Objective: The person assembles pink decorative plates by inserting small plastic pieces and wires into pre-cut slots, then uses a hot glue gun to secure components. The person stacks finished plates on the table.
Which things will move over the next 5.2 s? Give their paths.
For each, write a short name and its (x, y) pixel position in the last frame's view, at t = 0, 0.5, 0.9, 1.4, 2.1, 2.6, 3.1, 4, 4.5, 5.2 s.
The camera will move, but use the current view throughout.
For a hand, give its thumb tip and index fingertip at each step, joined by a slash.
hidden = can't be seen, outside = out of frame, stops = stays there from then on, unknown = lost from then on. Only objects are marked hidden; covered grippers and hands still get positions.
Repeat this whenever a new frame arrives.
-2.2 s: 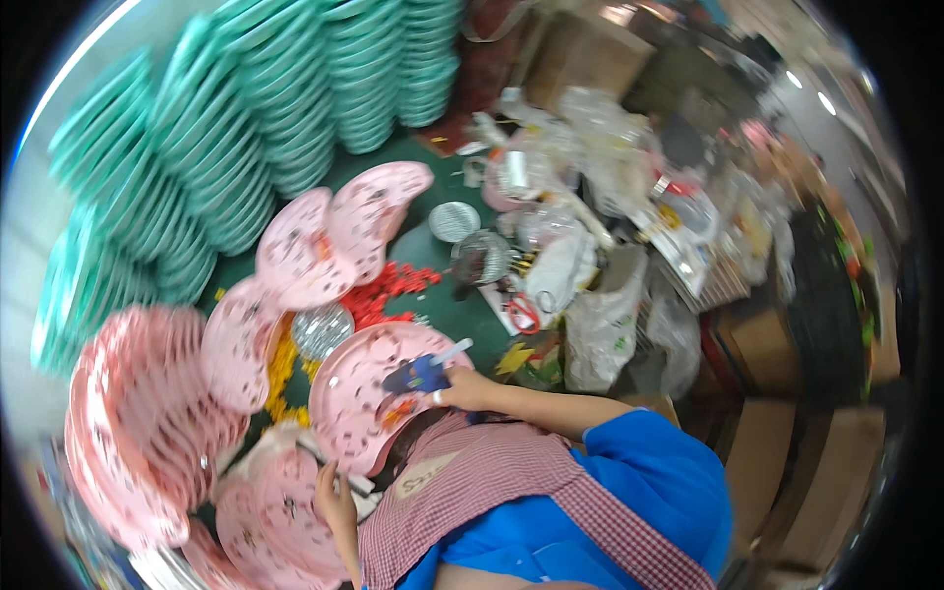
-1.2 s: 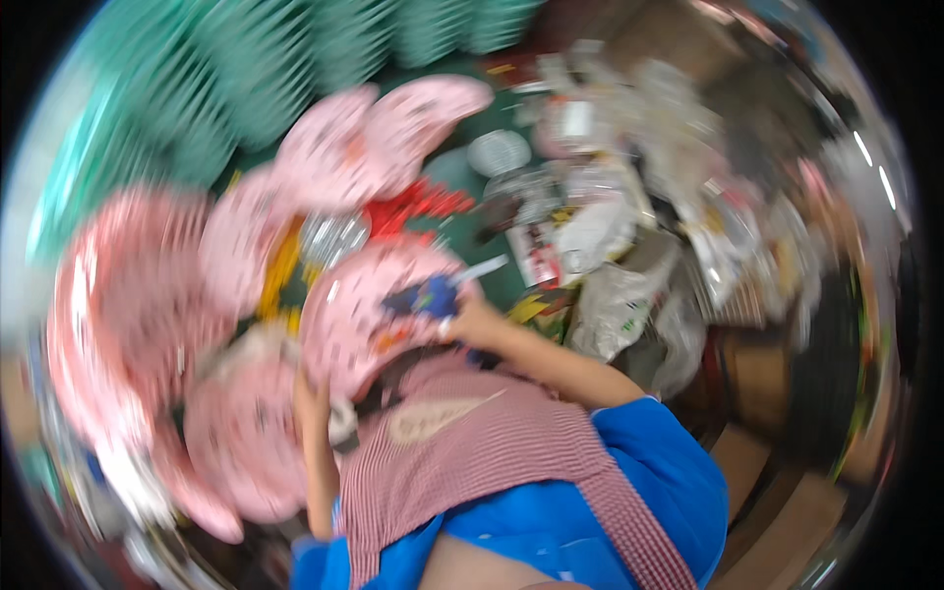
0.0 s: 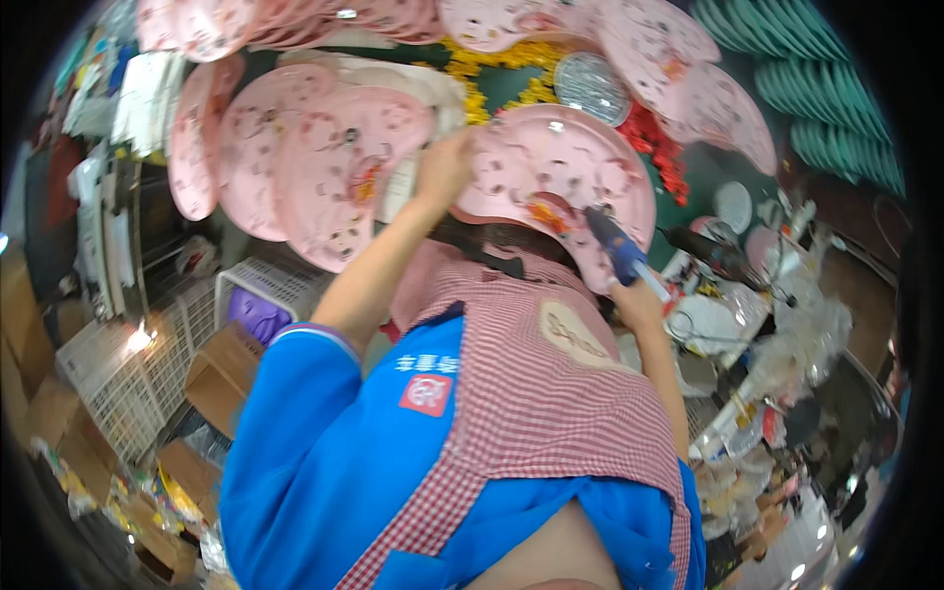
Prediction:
blue hot glue gun: (621, 252) (637, 229) (591, 210) (619, 245) (662, 231) (671, 262) (669, 248) (711, 268) (633, 230) (652, 242)
pink crescent plate with wires: (558, 174) (255, 132) (252, 139) stops
pink crescent plate with wires: hidden (542, 178) (542, 178) (550, 177) (340, 160) (349, 148) stops
pink crescent plate with wires: hidden hidden hidden hidden (243, 17) outside outside (576, 173) (555, 152) (555, 151)
left hand: (477, 148)/(481, 125) (242, 228)/(234, 221) (354, 170)/(335, 148) (472, 163)/(471, 147) (310, 232)/(279, 224) outside outside (468, 193)/(472, 155) (450, 129)/(451, 105) (440, 138)/(442, 112)
right hand: (615, 278)/(623, 266) (619, 247)/(621, 234) (582, 236)/(588, 233) (609, 265)/(619, 252) (652, 252)/(644, 229) (651, 287)/(656, 256) (652, 276)/(663, 239) (698, 301)/(682, 263) (612, 262)/(622, 220) (632, 265)/(643, 239)

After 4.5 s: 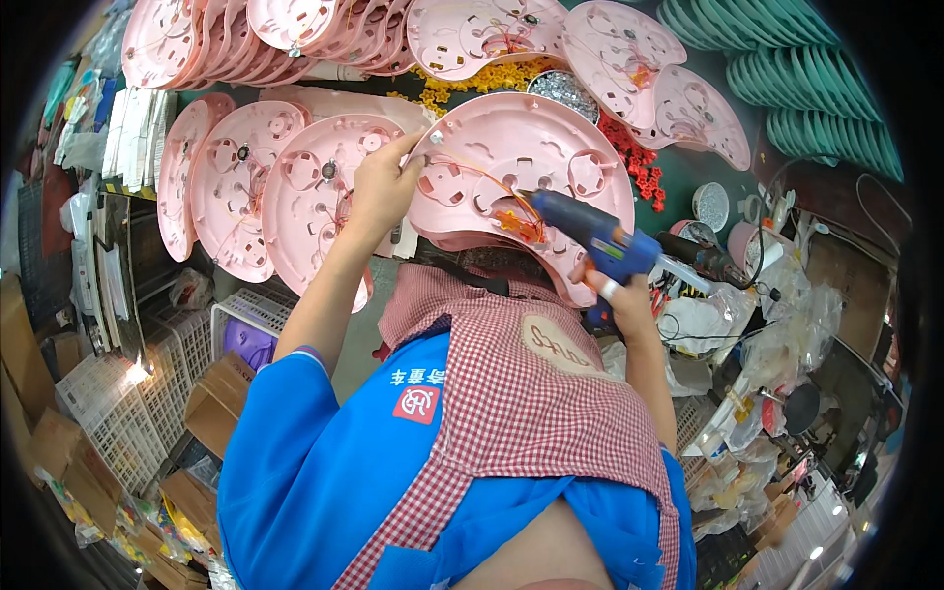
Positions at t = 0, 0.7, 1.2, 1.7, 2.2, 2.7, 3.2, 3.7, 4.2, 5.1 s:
blue hot glue gun: (608, 242) (629, 251) (635, 264) (641, 232) (574, 218) (617, 247) (691, 259) (575, 227) (584, 220) (680, 289)
pink crescent plate with wires: (524, 174) (523, 174) (533, 164) (488, 44) (478, 36) stops
pink crescent plate with wires: hidden hidden hidden (522, 181) (522, 175) (524, 181) (616, 96) (664, 38) stops
pink crescent plate with wires: hidden hidden hidden hidden hidden hidden (532, 204) (524, 184) (514, 185) (655, 104)
left hand: (423, 160)/(422, 136) (414, 169)/(414, 143) (397, 141)/(400, 116) (437, 88)/(424, 60) (427, 159)/(428, 143) (429, 159)/(430, 142) (499, 83)/(498, 57) (475, 146)/(477, 120) (419, 180)/(420, 160) (539, 105)/(537, 73)
right hand: (589, 275)/(597, 233) (610, 276)/(620, 249) (620, 292)/(625, 263) (628, 260)/(620, 237) (565, 246)/(577, 216) (599, 269)/(610, 242) (665, 275)/(662, 249) (567, 254)/(570, 229) (570, 242)/(581, 217) (656, 308)/(646, 278)

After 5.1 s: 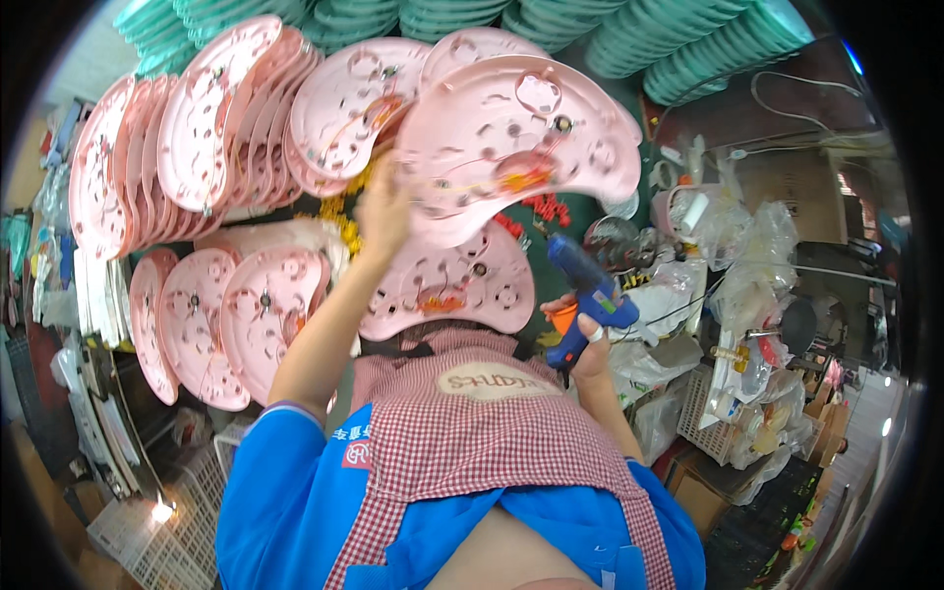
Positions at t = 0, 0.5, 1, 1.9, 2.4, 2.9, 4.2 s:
blue hot glue gun: (596, 292) (566, 297) hidden hidden (559, 298) (555, 300) (539, 289)
pink crescent plate with wires: (509, 136) (564, 112) stops
pink crescent plate with wires: (454, 280) (454, 280) (454, 280) (454, 280) (454, 280) (454, 280) (437, 269)
left hand: (410, 186)/(400, 157) (547, 177)/(566, 139) unknown
right hand: (577, 320)/(561, 296) (552, 320)/(552, 302) (547, 324)/(553, 304) (558, 340)/(556, 323) (549, 324)/(547, 307) (540, 318)/(536, 306) (528, 313)/(527, 293)

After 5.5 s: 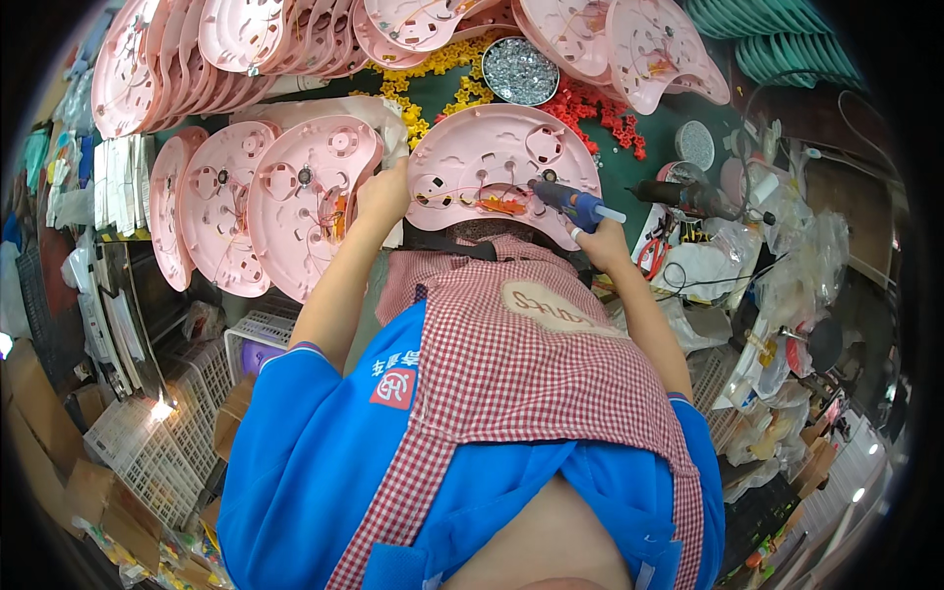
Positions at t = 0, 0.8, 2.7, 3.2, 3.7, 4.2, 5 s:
blue hot glue gun: (577, 206) (628, 251) (631, 255) (631, 255) hidden hidden hidden
pink crescent plate with wires: (499, 170) (467, 109) hidden (288, 163) (298, 229) (309, 207) (190, 226)
left hand: (399, 183)/(400, 166) (331, 145)/(332, 137) unknown
right hand: (569, 228)/(579, 208) (626, 247)/(616, 255) (730, 254)/(760, 223) (530, 241)/(538, 212) (395, 87)/(399, 74) (414, 108)/(410, 114) (263, 107)/(268, 102)

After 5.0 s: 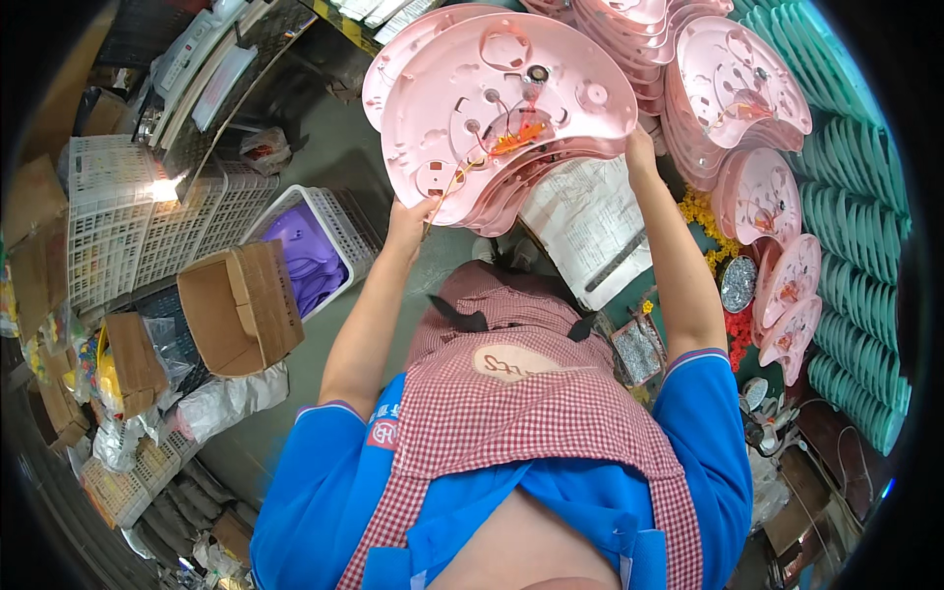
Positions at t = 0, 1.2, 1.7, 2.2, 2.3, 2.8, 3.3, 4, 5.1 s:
pink crescent plate with wires: (501, 111) (534, 157) (537, 155) (521, 141) (521, 139) (517, 140) hidden hidden hidden
stack of pink crescent plates: (395, 56) (453, 46) (429, 39) (395, 57) (401, 52) (415, 36) (515, 117) (490, 92) outside
left hand: (437, 198)/(432, 178) (386, 106)/(384, 97) (381, 109)/(381, 93) (362, 133)/(346, 115) (357, 131)/(344, 113) (300, 160)/(309, 140) (363, 169)/(379, 148) unknown
right hand: (624, 116)/(617, 109) (626, 174)/(629, 164) (630, 175)/(626, 172) (623, 171)/(616, 169) (623, 170)/(616, 169) (618, 164)/(611, 164) (622, 152)/(613, 152) (624, 152)/(611, 146) outside

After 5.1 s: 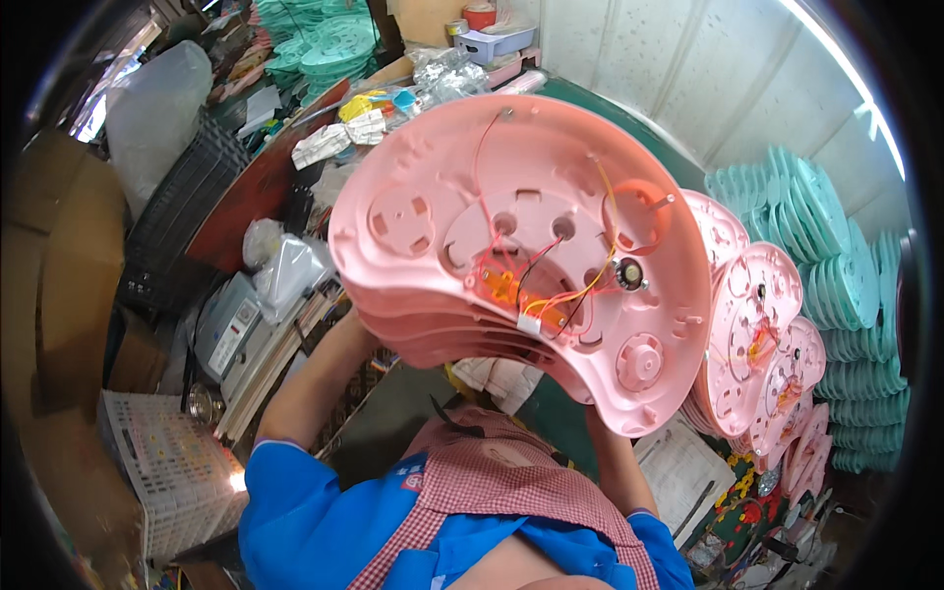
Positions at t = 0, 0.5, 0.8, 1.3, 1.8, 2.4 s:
stack of pink crescent plates: (528, 251) (610, 74) (604, 66) (599, 80) (588, 73) (581, 57)
clear plastic bag of small metal parts: (456, 111) (456, 111) (456, 111) (462, 116) (462, 108) (492, 92)
right hand: (618, 344)/(604, 329) (634, 182)/(624, 175) (625, 143)/(620, 138) (617, 130)/(608, 131) (620, 119)/(611, 122) (527, 180)/(518, 180)

